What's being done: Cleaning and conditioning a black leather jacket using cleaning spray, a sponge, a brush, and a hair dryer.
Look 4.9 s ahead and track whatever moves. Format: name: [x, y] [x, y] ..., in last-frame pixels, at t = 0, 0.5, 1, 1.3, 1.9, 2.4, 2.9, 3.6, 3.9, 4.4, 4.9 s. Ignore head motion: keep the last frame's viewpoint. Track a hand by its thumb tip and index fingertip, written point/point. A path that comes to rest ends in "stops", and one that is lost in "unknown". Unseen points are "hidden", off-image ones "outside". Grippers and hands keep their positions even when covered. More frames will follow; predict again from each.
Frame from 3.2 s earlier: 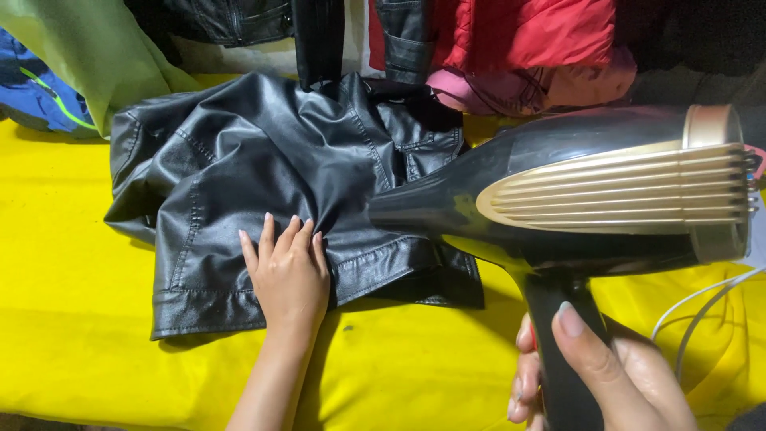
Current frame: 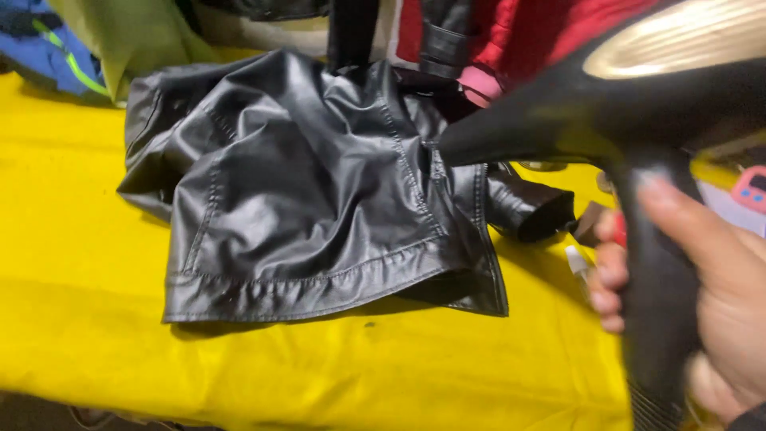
black and gold hair dryer: [640, 114] [637, 119] [612, 171] [623, 164] [651, 154] [647, 152] [665, 161] [660, 188] [655, 194] [654, 190] [623, 189]
right hand: [654, 185]/[604, 232] [626, 212]/[585, 266] [617, 257]/[578, 311] [599, 256]/[557, 313] [627, 250]/[580, 302] [635, 251]/[597, 291] [668, 263]/[611, 312] [691, 302]/[638, 347] [694, 316]/[636, 349] [691, 318]/[625, 355] [649, 315]/[600, 363]

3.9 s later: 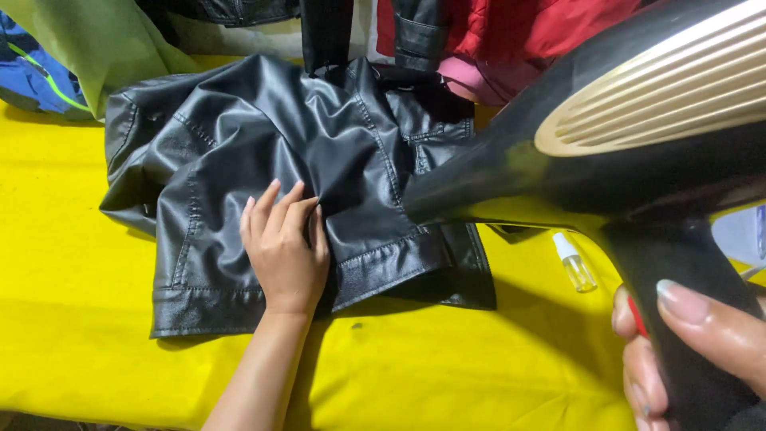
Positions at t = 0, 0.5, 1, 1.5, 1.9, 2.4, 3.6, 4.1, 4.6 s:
black and gold hair dryer: [628, 174] [625, 170] [593, 171] [522, 216] [523, 195] [624, 152] [559, 168] [562, 168] [570, 164]
left hand: [315, 208]/[315, 206] [247, 177]/[230, 174] [170, 198]/[175, 238] [159, 234]/[139, 250] [176, 271]/[151, 266] [155, 260]/[145, 240] [145, 219]/[144, 242] stops
right hand: [672, 293]/[619, 329] [666, 295]/[606, 336] [623, 295]/[579, 346] [551, 310]/[506, 360] [510, 281]/[455, 342] [663, 265]/[592, 312] [587, 286]/[537, 331] [595, 285]/[542, 328] [597, 270]/[546, 322]

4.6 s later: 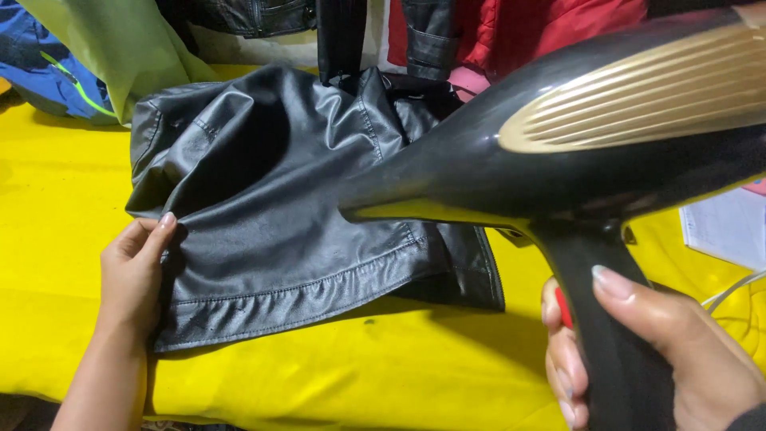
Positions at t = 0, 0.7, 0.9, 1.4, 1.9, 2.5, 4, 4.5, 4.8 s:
black and gold hair dryer: [574, 168] [621, 160] [614, 158] [604, 169] [599, 172] [558, 185] [490, 139] [491, 155] [470, 161]
left hand: [172, 218]/[171, 238] [173, 219]/[172, 237] [173, 219]/[172, 238] [172, 219]/[171, 240] [171, 218]/[170, 238] [172, 218]/[171, 239] [244, 211]/[228, 182] [199, 200]/[202, 199] [182, 197]/[195, 234]
right hand: [601, 270]/[551, 320] [670, 277]/[599, 323] [648, 275]/[589, 317] [633, 284]/[572, 328] [623, 282]/[570, 327] [579, 285]/[535, 331] [465, 239]/[451, 271] [471, 250]/[457, 281] [469, 262]/[448, 288]

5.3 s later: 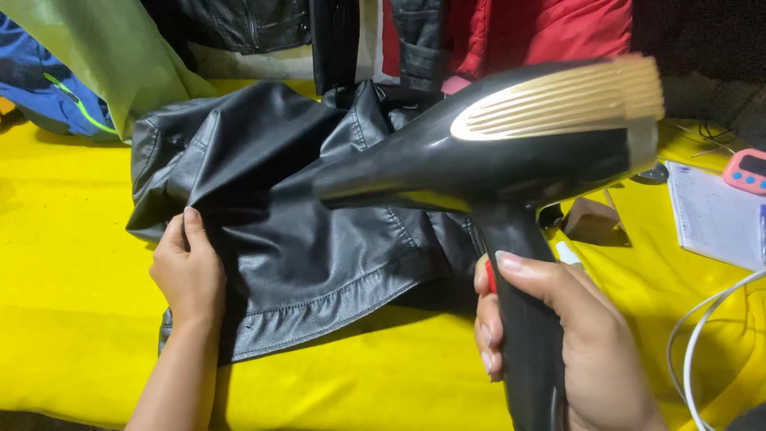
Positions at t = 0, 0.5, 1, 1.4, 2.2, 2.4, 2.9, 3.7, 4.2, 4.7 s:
black and gold hair dryer: [500, 162] [502, 168] [483, 176] [533, 164] [515, 174] [514, 175] [522, 174] [497, 176] [521, 167] [483, 190]
left hand: [188, 212]/[203, 235] [195, 214]/[202, 224] [202, 212]/[204, 232] [188, 213]/[195, 254] [246, 229]/[215, 232] [233, 228]/[224, 241] [231, 226]/[223, 242] [233, 229]/[226, 239] [237, 230]/[229, 240] [232, 228]/[219, 215]
right hand: [509, 258]/[478, 285] [512, 266]/[474, 289] [500, 274]/[465, 298] [539, 266]/[507, 293] [523, 269]/[493, 302] [530, 255]/[491, 304] [554, 246]/[496, 307] [519, 252]/[480, 309] [539, 248]/[496, 301] [560, 233]/[475, 314]

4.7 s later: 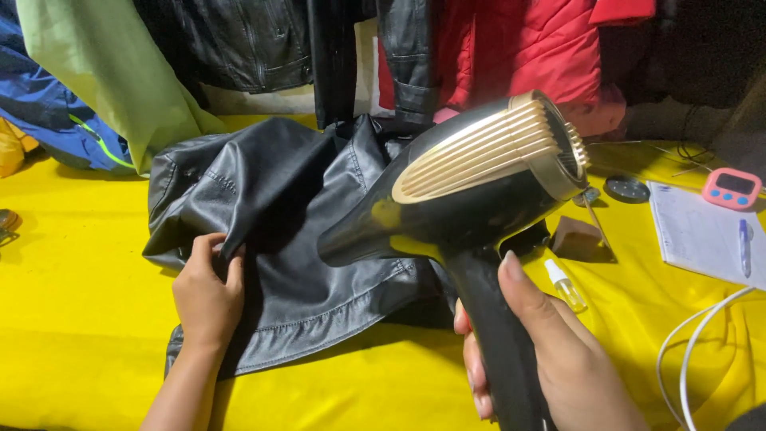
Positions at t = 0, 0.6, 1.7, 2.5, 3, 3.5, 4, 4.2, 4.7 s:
black and gold hair dryer: [464, 215] [481, 218] [354, 207] hidden hidden [121, 239] stops
black leather jacket: [311, 239] [311, 240] [326, 247] stops
small clear spray bottle: [565, 285] [565, 285] [565, 285] [565, 285] [560, 288] [566, 290] [532, 277] [432, 265] [405, 295]
left hand: [238, 253]/[227, 242] [239, 251]/[239, 223] unknown
right hand: [533, 253]/[462, 328] [537, 264]/[472, 332] [347, 279]/[354, 278] [516, 286]/[477, 281] [566, 291]/[563, 284] [563, 300]/[566, 273] [521, 276]/[531, 259] [415, 264]/[415, 232] [403, 273]/[386, 261]

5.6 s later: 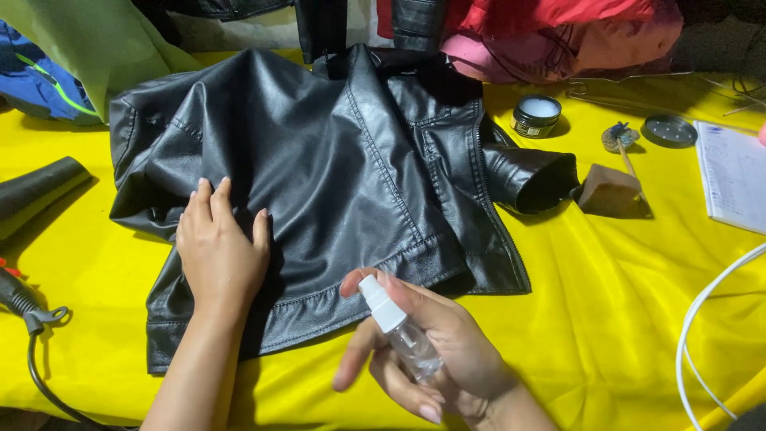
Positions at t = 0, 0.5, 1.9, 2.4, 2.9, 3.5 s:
small clear spray bottle: [401, 329] [388, 299] [325, 181] [348, 214] [440, 175] [667, 132]
left hand: [260, 215]/[222, 182] [260, 215]/[222, 182] [286, 219]/[278, 193] [287, 219]/[279, 193] [286, 218]/[275, 194] [290, 220]/[279, 199]
right hand: [390, 276]/[350, 300] [370, 270]/[343, 248] [294, 152]/[297, 153] [317, 196]/[330, 193] [399, 155]/[415, 140] [644, 142]/[657, 101]

